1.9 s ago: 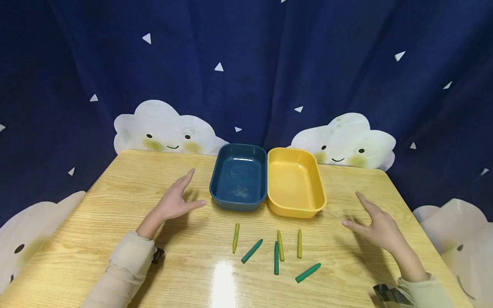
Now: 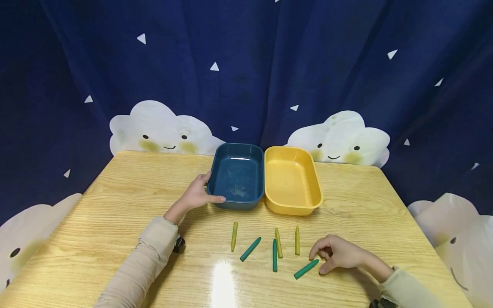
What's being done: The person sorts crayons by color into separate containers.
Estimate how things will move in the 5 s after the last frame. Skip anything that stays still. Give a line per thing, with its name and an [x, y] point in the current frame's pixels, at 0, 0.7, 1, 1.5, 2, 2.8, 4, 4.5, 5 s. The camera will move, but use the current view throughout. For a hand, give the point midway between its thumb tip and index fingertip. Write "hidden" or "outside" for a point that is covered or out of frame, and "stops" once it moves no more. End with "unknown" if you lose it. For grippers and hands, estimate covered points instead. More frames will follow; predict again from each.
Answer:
green crayon: [307, 269] [307, 265] [307, 258] [305, 245] [302, 227] [297, 198] [277, 152] [266, 141] [250, 138]
right hand: [317, 265] [316, 259] [317, 250] [314, 238] [311, 220] [306, 190] [285, 143] [273, 132] [256, 128]

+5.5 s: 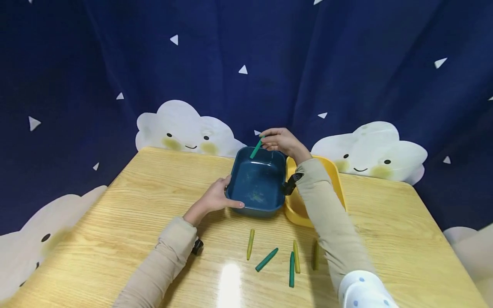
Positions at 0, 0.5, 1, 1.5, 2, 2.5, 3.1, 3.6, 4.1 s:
green crayon: [257, 148] [247, 163] [244, 173] stops
right hand: [263, 139] [252, 155] [249, 164] [251, 166] [253, 156] [256, 154] [262, 159] [269, 167] [274, 182]

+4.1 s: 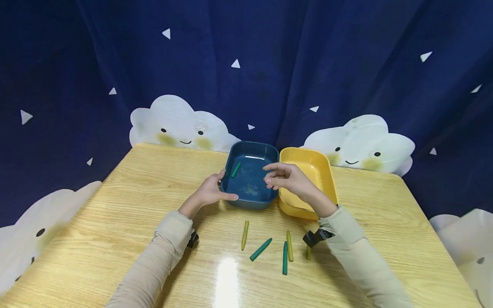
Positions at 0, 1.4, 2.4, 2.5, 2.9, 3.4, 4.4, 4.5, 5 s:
green crayon: [260, 250] [260, 250] [260, 250] [260, 250] [260, 250] [261, 249] [264, 235] [264, 234] [269, 222]
right hand: [267, 175] [271, 222] [269, 239] [269, 240] [270, 240] [271, 240] [273, 226] [274, 224] [280, 212]

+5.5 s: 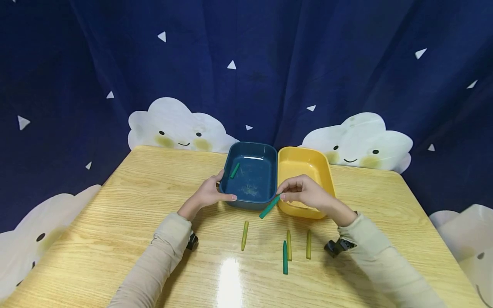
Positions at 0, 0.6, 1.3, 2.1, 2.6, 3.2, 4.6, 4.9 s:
green crayon: [270, 207] [269, 191] [263, 169] [250, 158] [242, 163] [239, 175] [243, 177] [243, 177]
right hand: [280, 196] [281, 180] [272, 159] [256, 147] [248, 153] [244, 165] [243, 154] [244, 152]

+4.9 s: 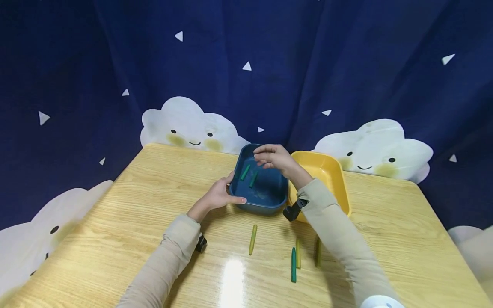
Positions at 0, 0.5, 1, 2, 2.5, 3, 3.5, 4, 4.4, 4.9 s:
right hand: [256, 155] [260, 165] [272, 176] [293, 200] [299, 212] [301, 229] [298, 244] unknown

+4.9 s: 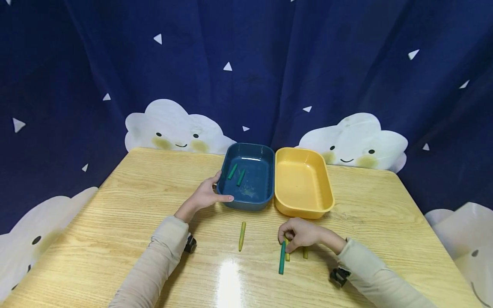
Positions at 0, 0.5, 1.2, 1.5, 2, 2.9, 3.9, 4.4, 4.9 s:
green crayon: [282, 258] [280, 258] [278, 256] [277, 252] [278, 243] [279, 223] [270, 192] [264, 179] [254, 169]
right hand: [285, 248] [284, 248] [284, 248] [284, 243] [286, 235] [287, 215] [277, 185] [269, 173] [259, 163]

